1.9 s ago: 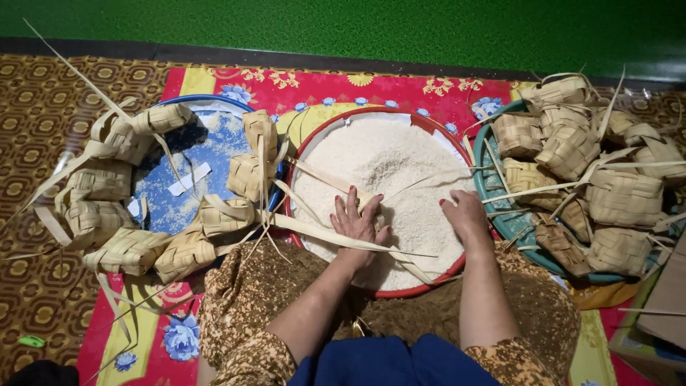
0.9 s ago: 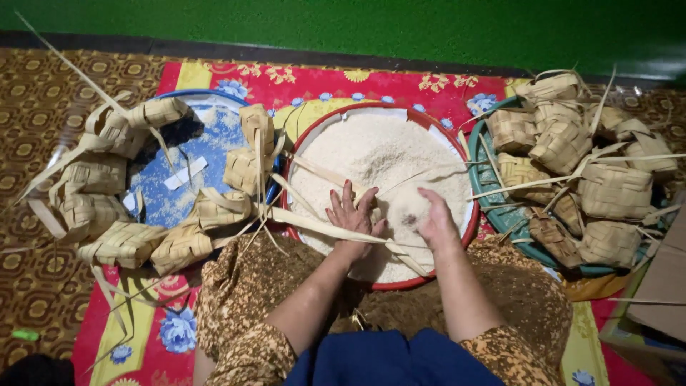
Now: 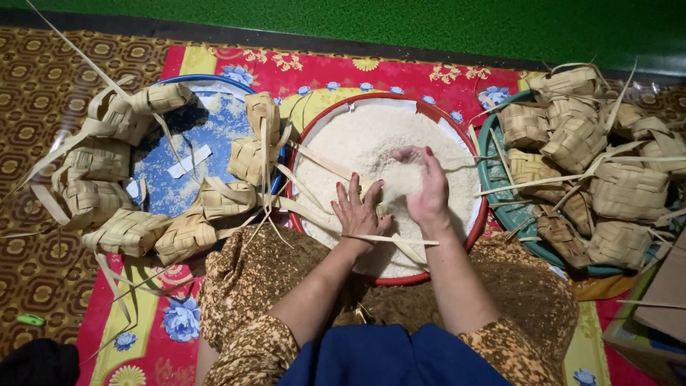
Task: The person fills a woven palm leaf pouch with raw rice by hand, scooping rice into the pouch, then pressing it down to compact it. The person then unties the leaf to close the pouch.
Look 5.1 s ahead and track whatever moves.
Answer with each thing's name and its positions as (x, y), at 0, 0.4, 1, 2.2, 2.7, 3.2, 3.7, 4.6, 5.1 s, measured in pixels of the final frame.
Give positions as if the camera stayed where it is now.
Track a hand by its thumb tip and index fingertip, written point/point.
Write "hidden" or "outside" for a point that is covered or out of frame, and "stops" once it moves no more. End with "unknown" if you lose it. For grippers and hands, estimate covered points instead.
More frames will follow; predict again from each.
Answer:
right hand: (429, 146)/(405, 149) (405, 188)/(430, 185) (432, 150)/(415, 151) (437, 150)/(424, 150) (433, 172)/(433, 167) (432, 184)/(421, 185) (430, 151)/(413, 155) (433, 180)/(425, 180) (434, 145)/(416, 149)

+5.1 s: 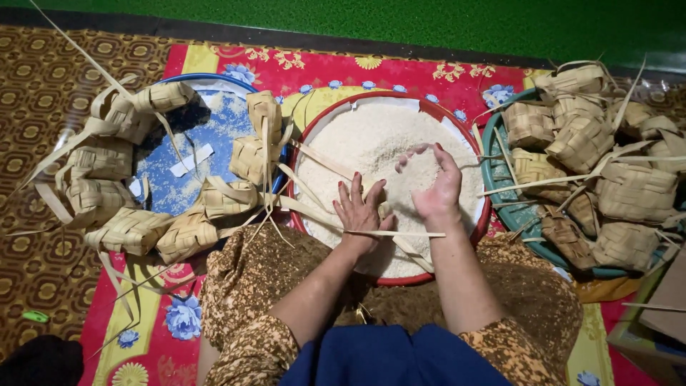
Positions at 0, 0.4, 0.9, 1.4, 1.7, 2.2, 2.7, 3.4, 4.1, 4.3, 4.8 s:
left hand: (394, 218)/(384, 182) (395, 218)/(384, 180) (392, 205)/(374, 173) (396, 216)/(369, 172) (400, 215)/(374, 174) (400, 213)/(388, 181) stops
right hand: (440, 144)/(422, 148) (408, 168)/(404, 163) (387, 194)/(387, 185) (374, 204)/(376, 177) (381, 198)/(376, 183) (404, 181)/(404, 164) (427, 182)/(425, 187) (446, 139)/(432, 144) (422, 181)/(415, 182) (440, 165)/(426, 164) (440, 143)/(421, 150)

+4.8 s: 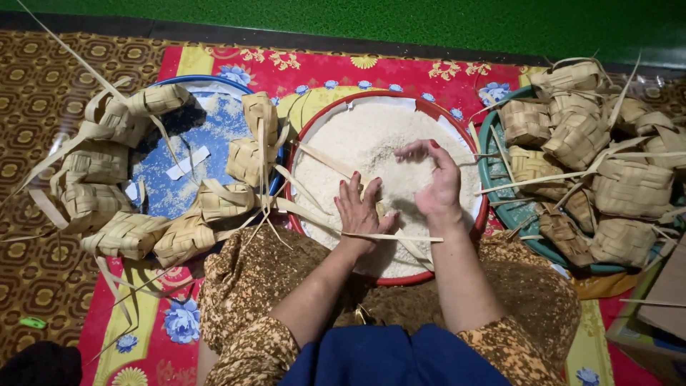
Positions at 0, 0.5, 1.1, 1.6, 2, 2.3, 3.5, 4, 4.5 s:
large square woven palm leaf pouch: (631, 188) (631, 188) (631, 188) (631, 188) (600, 197) (593, 199) (600, 195) stops
right hand: (436, 143)/(417, 150) (423, 182)/(421, 185) (436, 149)/(421, 154) (447, 176)/(467, 166) (421, 178)/(434, 171) (441, 176)/(448, 168) (538, 167)/(542, 157) (432, 182)/(448, 175) (434, 178)/(433, 175)

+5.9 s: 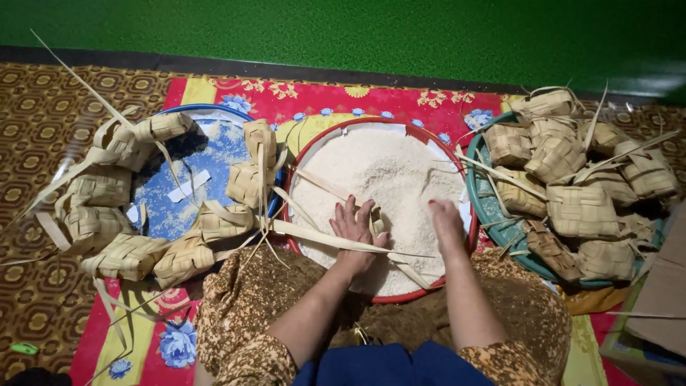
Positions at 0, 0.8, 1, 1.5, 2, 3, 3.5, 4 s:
small woven palm leaf pouch: (368, 220) (366, 220) (366, 220) (365, 222) (366, 221) (357, 229) (357, 229) (360, 224)
left hand: (388, 237)/(374, 202) (388, 236)/(373, 202) (388, 237)/(372, 203) (388, 238)/(372, 203) (388, 237)/(373, 203) (428, 279)/(427, 267) (430, 286)/(426, 272) (393, 239)/(386, 207)
right hand: (427, 201)/(434, 202) (409, 215)/(421, 215) (418, 206)/(411, 205) (433, 167)/(421, 174) (414, 180)/(409, 184) (441, 196)/(438, 196) (433, 200)/(425, 200) (426, 199)/(429, 192)

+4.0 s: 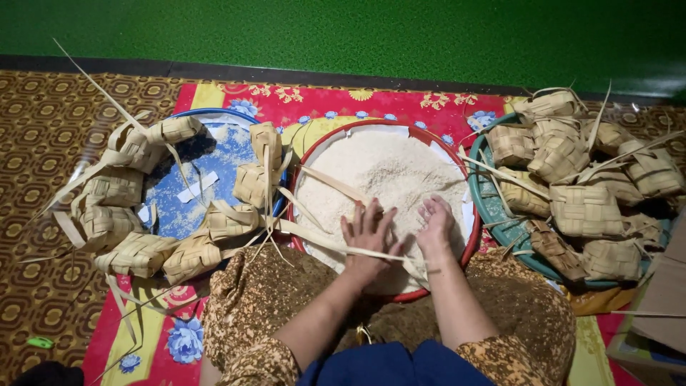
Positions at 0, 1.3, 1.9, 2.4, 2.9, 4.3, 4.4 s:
left hand: (401, 241)/(395, 209) (394, 238)/(373, 204) (397, 240)/(381, 205) stops
right hand: (435, 201)/(438, 194) (429, 174)/(420, 176) (428, 170)/(416, 175) (380, 226)/(376, 205) (387, 218)/(383, 204) (424, 173)/(412, 177) (422, 179)/(412, 183)

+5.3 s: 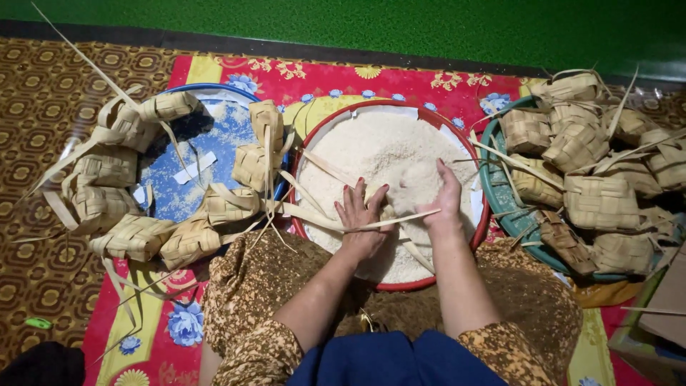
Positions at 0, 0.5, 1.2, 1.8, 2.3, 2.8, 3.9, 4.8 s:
right hand: (440, 166)/(428, 163) (432, 154)/(413, 157) (481, 173)/(483, 164) (639, 232)/(606, 182) (672, 182)/(650, 153) (433, 189)/(446, 198) (438, 144)/(418, 149) (438, 153)/(429, 148)

